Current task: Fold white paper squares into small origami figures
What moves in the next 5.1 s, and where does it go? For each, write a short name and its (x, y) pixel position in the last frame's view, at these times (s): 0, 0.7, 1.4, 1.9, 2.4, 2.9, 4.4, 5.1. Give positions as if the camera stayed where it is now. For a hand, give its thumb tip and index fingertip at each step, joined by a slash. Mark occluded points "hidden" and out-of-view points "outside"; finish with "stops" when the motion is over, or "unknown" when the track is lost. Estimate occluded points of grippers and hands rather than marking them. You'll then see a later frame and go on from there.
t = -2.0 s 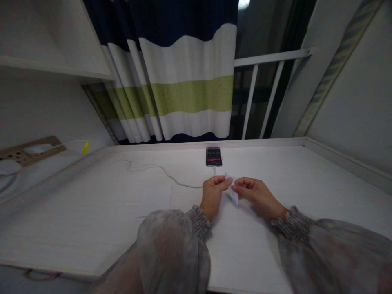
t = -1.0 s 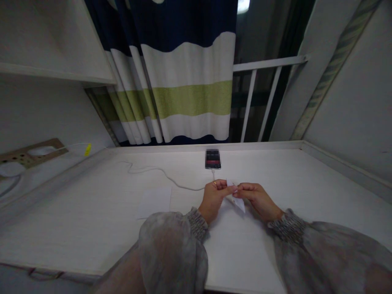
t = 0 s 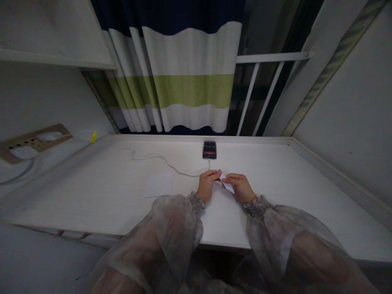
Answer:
small folded white origami paper: (226, 183) (224, 182) (223, 175) (221, 175) (224, 182) (226, 183) (226, 174) (227, 175)
left hand: (222, 171)/(221, 176) (224, 172)/(221, 177) (221, 169)/(221, 170) (223, 173)/(221, 176) (225, 176)/(222, 176) (226, 177)/(223, 176) (230, 178)/(222, 173) (230, 177)/(225, 175)
right hand: (220, 178)/(224, 184) (222, 179)/(224, 184) (226, 176)/(223, 178) (226, 179)/(220, 177) (229, 182)/(222, 179) (230, 181)/(223, 181) (227, 178)/(229, 178) (227, 177)/(231, 179)

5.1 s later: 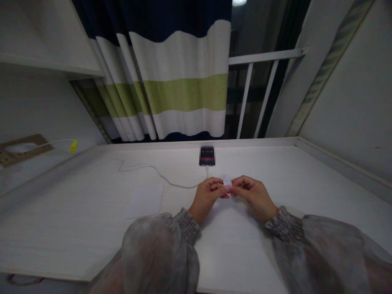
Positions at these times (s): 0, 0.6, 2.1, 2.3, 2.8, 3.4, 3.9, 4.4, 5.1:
small folded white origami paper: (228, 185) (227, 185) (225, 194) (225, 194) (225, 194) (225, 193) (225, 194) (225, 192) (225, 182)
left hand: (232, 187)/(226, 184) (232, 188)/(225, 191) (228, 183)/(224, 193) (226, 181)/(225, 194) (232, 188)/(227, 195) (222, 177)/(228, 193) (230, 185)/(226, 194) (217, 174)/(227, 188) (229, 186)/(228, 181)
right hand: (228, 187)/(234, 189) (228, 189)/(234, 184) (224, 197)/(230, 199) (225, 197)/(231, 200) (225, 197)/(231, 200) (226, 197)/(232, 199) (225, 198)/(231, 200) (227, 197)/(232, 198) (227, 190)/(228, 186)

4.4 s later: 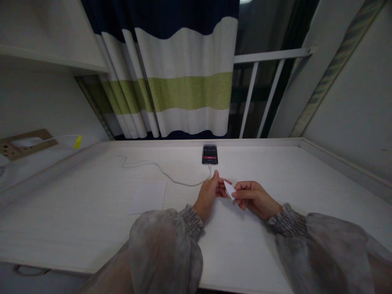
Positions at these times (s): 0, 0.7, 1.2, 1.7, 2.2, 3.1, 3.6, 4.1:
small folded white origami paper: (230, 190) (229, 181) stops
left hand: (222, 172)/(232, 186) (233, 185)/(233, 180) (233, 185)/(232, 180) (232, 185)/(228, 183) (232, 185)/(226, 180) (233, 184)/(228, 182) (234, 184)/(230, 183) (236, 186)/(232, 187)
right hand: (231, 195)/(237, 197) (232, 188)/(233, 185) (231, 190)/(238, 184) (230, 189)/(233, 187) (231, 189)/(232, 186) (232, 187)/(237, 186) stops

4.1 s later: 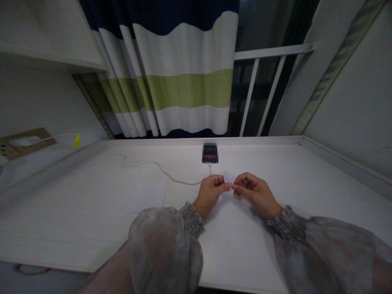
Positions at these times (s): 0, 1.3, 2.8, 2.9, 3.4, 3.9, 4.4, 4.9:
left hand: (236, 185)/(232, 186) (238, 191)/(236, 189) (236, 188)/(225, 180) (236, 188)/(226, 179) (235, 188)/(229, 181) (233, 187)/(231, 184) (233, 186)/(231, 183) (234, 185)/(225, 178)

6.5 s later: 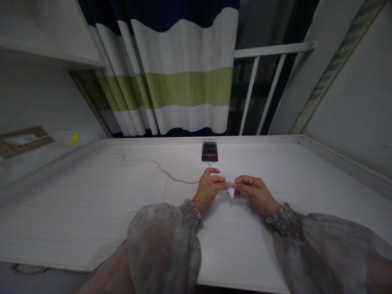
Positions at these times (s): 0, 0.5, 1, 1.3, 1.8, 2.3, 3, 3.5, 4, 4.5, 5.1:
small folded white origami paper: (230, 185) (232, 182) (231, 178) (233, 175) (231, 179) (230, 180) (230, 181) (231, 181) (231, 183) (232, 181) (230, 179)
left hand: (234, 184)/(218, 173) (234, 182)/(220, 173) (232, 180)/(223, 175) (234, 180)/(233, 178) (234, 180)/(235, 179) (233, 182)/(225, 175) (230, 185)/(226, 177) (232, 185)/(227, 178) (232, 185)/(228, 181) (229, 184)/(231, 180) (234, 184)/(223, 175)
right hand: (231, 184)/(235, 191) (232, 182)/(235, 187) (232, 181)/(236, 187) (234, 182)/(235, 187) (233, 182)/(235, 180) (233, 182)/(233, 174) (230, 186)/(234, 182) (232, 183)/(235, 181) (233, 183)/(235, 182) (236, 182)/(234, 183) (234, 181)/(235, 178)

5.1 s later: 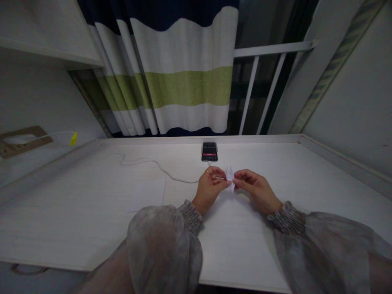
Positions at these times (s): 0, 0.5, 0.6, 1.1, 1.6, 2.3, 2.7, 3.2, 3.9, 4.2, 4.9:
small folded white origami paper: (230, 179) (231, 180) (231, 180) (231, 179) (230, 181) (228, 179) (228, 178) (229, 181) (232, 185) (232, 186) (232, 192)
left hand: (234, 183)/(223, 174) (235, 182)/(220, 175) (235, 182)/(219, 175) (234, 180)/(230, 181) (235, 182)/(230, 184) (233, 178)/(233, 181) (232, 177)/(230, 180) (234, 178)/(233, 182) (236, 182)/(231, 188) (236, 183)/(233, 188) (237, 186)/(236, 190)
right hand: (234, 181)/(235, 178) (233, 181)/(236, 184) (233, 181)/(236, 184) (233, 180)/(234, 183) (233, 182)/(236, 188) (232, 182)/(231, 185) (233, 180)/(231, 183) (234, 177)/(233, 176) (234, 177)/(230, 181) stops

